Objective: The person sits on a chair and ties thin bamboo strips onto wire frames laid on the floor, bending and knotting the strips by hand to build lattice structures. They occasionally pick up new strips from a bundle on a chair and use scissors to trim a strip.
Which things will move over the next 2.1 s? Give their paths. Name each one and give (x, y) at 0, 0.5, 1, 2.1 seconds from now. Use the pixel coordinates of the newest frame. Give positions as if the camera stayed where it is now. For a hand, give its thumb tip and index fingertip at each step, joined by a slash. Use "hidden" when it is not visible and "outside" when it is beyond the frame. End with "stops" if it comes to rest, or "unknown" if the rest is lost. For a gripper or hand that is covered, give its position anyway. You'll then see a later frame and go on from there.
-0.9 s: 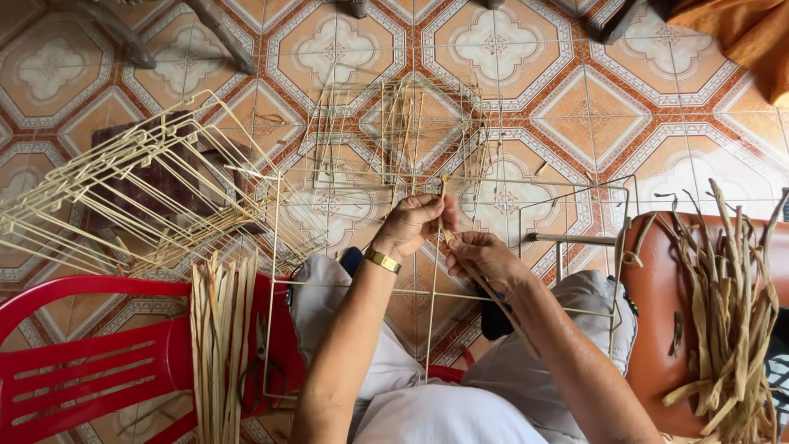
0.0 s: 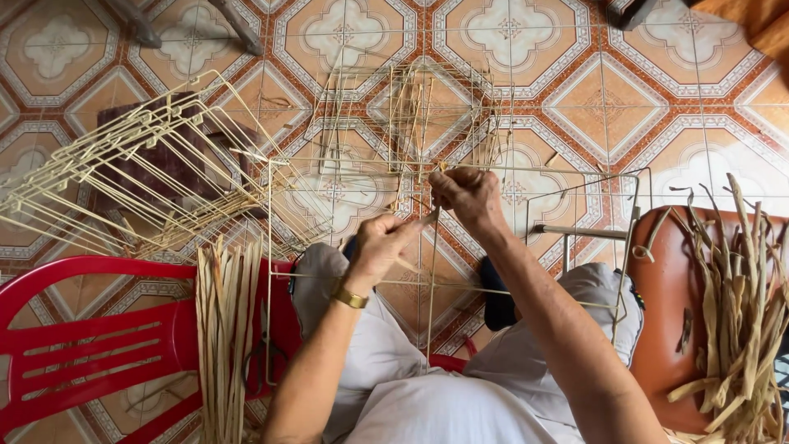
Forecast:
tan dried fiber strip: (425, 222) (449, 231) (460, 272) (446, 253)
left hand: (418, 225)/(406, 241) (471, 284)/(462, 300) (445, 222)/(455, 227) (468, 320)/(458, 331)
right hand: (435, 173)/(438, 189) (449, 245)/(452, 241) (444, 248)/(442, 260) (455, 228)/(452, 242)

